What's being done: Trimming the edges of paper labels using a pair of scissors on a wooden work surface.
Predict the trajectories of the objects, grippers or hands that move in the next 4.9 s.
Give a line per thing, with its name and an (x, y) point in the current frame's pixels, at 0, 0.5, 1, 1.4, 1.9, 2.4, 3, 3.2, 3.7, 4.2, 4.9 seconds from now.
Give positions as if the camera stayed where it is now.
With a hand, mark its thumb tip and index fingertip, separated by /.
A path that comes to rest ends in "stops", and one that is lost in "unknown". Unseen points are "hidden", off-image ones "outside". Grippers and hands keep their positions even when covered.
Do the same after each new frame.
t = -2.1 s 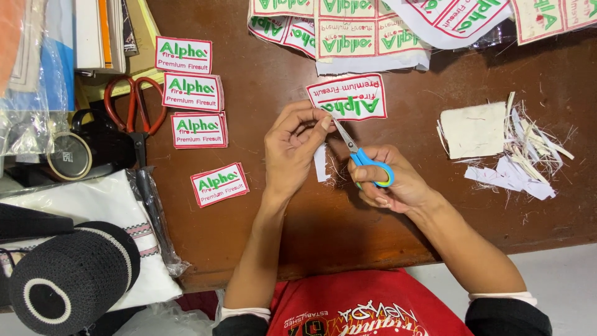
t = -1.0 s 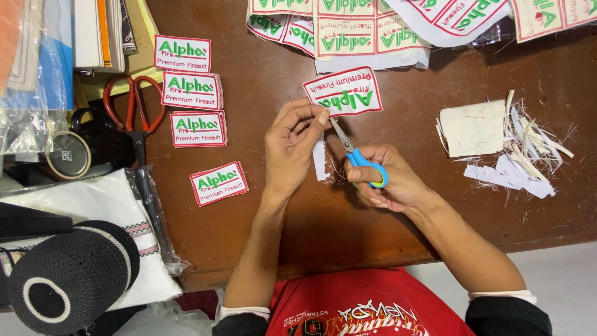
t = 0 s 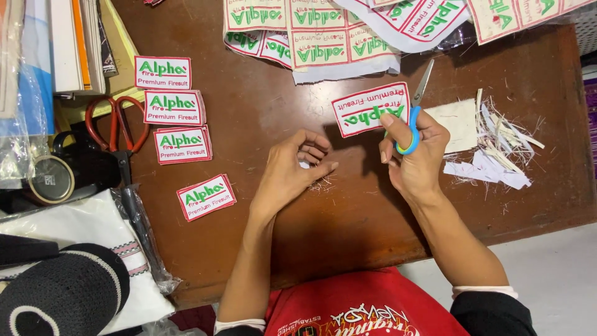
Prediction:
white Alpha label with red border: (371, 109) (351, 126) (281, 136) (283, 136) (276, 119) (275, 121) (276, 124) (271, 118) (271, 117) (275, 117) (318, 117)
small blue-handled scissors: (414, 114) (393, 123) (354, 155) (340, 164) (338, 167) (339, 169) (337, 168) (334, 168) (329, 171) (327, 185) (371, 133)
left hand: (335, 170)/(326, 144) (319, 143)/(317, 116) (318, 139)/(305, 119) (313, 133)/(301, 125) (302, 136)/(294, 130) (306, 141)/(296, 133) (299, 144)/(288, 136) (298, 141)/(288, 128) (298, 140)/(283, 123) (301, 140)/(286, 120) (336, 140)/(277, 94)
right hand: (381, 113)/(388, 127) (361, 126)/(370, 136) (340, 181)/(345, 174) (330, 190)/(336, 185) (332, 193)/(336, 188) (337, 191)/(337, 191) (337, 189)/(336, 190) (335, 192)/(332, 189) (326, 197)/(325, 192) (326, 221)/(327, 206) (345, 143)/(349, 139)

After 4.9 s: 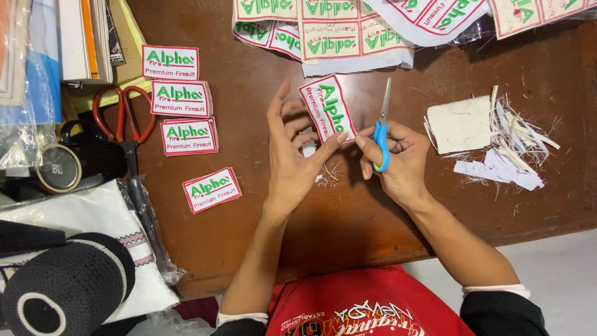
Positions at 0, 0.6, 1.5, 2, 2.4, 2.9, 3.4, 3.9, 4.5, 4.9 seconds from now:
white Alpha label with red border: (327, 111) (340, 109) (340, 140) (345, 139) (326, 132) (323, 132) (322, 131) (339, 137) (342, 138) (333, 153)
small blue-handled scissors: (382, 129) (379, 138) (376, 134) (374, 135) (358, 159) (350, 159) (350, 158) (385, 126) (394, 122) (379, 131)
left hand: (345, 135)/(286, 86) (355, 142)/(354, 138) (352, 156)/(349, 146) (347, 149)/(350, 147) (322, 130)/(323, 125) (320, 132)/(321, 127) (318, 132)/(319, 127) (336, 141)/(336, 135) (343, 142)/(330, 110) (325, 129)/(327, 126)
right hand: (355, 138)/(359, 134) (356, 138)/(362, 136) (353, 143)/(358, 140) (352, 144)/(357, 140) (345, 188)/(351, 177) (338, 190)/(343, 178) (338, 188)/(344, 178) (359, 138)/(365, 134) (367, 129)/(373, 130) (353, 143)/(359, 141)

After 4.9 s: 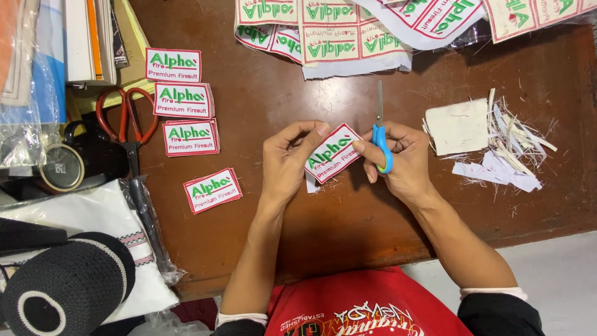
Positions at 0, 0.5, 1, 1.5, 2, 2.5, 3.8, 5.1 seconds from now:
left hand: (326, 130)/(328, 127) (320, 124)/(322, 123) (322, 125)/(326, 125) (321, 124)/(324, 124) (318, 122)/(319, 122) (316, 123)/(319, 124) (335, 139)/(329, 134) (335, 142)/(351, 145)

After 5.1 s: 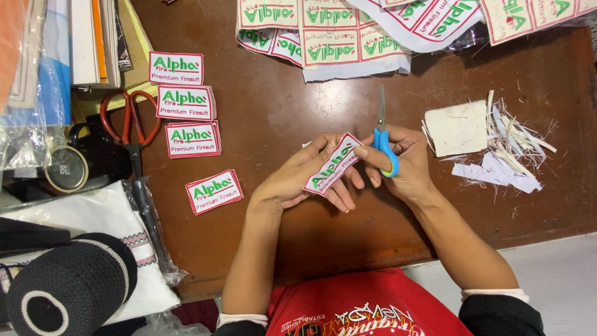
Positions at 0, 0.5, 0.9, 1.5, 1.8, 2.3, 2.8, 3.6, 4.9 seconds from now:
white Alpha label with red border: (334, 164) (297, 132) (300, 134) (305, 136) (304, 136) (304, 134) (305, 134) (308, 136) (312, 142)
small blue-handled scissors: (381, 136) (362, 149) (347, 165) stops
left hand: (336, 143)/(352, 146) (304, 131)/(298, 111) (309, 131)/(294, 114) (321, 137)/(300, 119) (321, 136)/(300, 117) (318, 135)/(297, 117) (322, 135)/(300, 120) (324, 137)/(303, 119) (323, 133)/(306, 121)
right hand: (356, 149)/(362, 144) (341, 175)/(348, 161) (331, 192)/(335, 177) (326, 192)/(335, 180) (327, 194)/(333, 182) (325, 186)/(335, 180) (326, 187)/(335, 179) (323, 188)/(332, 177) (323, 187)/(331, 174)

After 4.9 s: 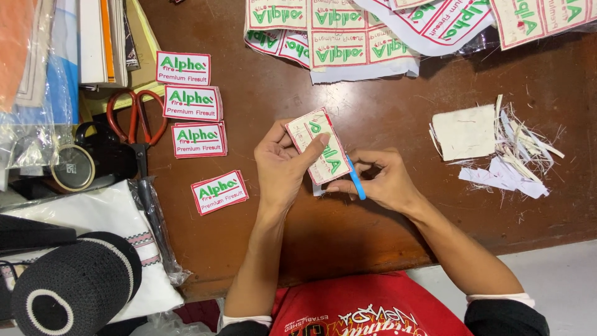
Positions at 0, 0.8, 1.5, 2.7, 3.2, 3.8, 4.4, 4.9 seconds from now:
white Alpha label with red border: (318, 146) (320, 148) (324, 151) (327, 160) (328, 161) (316, 148) (334, 133) (335, 132)
small blue-handled scissors: (351, 167) (353, 167) (354, 166) (353, 165) (353, 164) (383, 132) (380, 136) (400, 126)
left hand: (330, 137)/(312, 124) (333, 138)/(315, 124) (336, 140)/(318, 120) (330, 136)/(322, 125) (333, 138)/(326, 127) (318, 133)/(312, 120) (312, 133)/(317, 121) (319, 137)/(317, 120)
right hand: (329, 190)/(337, 177) (329, 186)/(338, 178) (331, 183)/(338, 173) (334, 179)/(339, 172) (334, 176)/(339, 168) (357, 145)/(360, 141) (356, 149)/(359, 145) (375, 140)/(375, 128)

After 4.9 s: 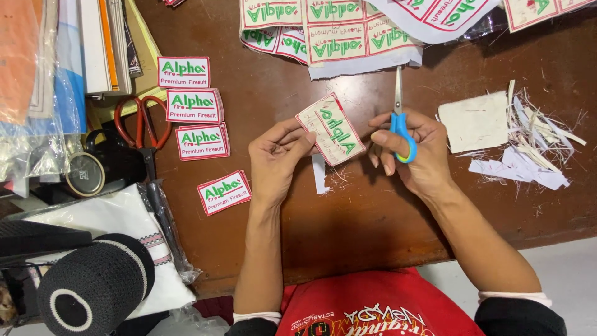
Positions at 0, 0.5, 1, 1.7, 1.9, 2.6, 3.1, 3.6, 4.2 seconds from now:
white Alpha label with red border: (331, 130) (326, 127) (331, 143) (315, 133) (316, 133) (317, 134) (321, 137) (358, 129) (351, 127)
small blue-handled scissors: (398, 119) (399, 121) (386, 137) (352, 167) (352, 167) (352, 166) (389, 130) (398, 134) (385, 151)
left hand: (315, 135)/(312, 117) (311, 133)/(307, 115) (336, 157)/(320, 118) (319, 135)/(308, 119) (323, 136)/(311, 119) (323, 135)/(314, 120) (325, 136)/(314, 114) (347, 138)/(333, 131) (351, 140)/(352, 137)
right hand: (374, 135)/(374, 123) (369, 138)/(373, 130) (357, 149)/(367, 131) (341, 199)/(346, 192) (341, 197)/(346, 192) (339, 195)/(348, 191) (356, 142)/(367, 133) (366, 139)/(378, 132) (361, 140)/(371, 138)

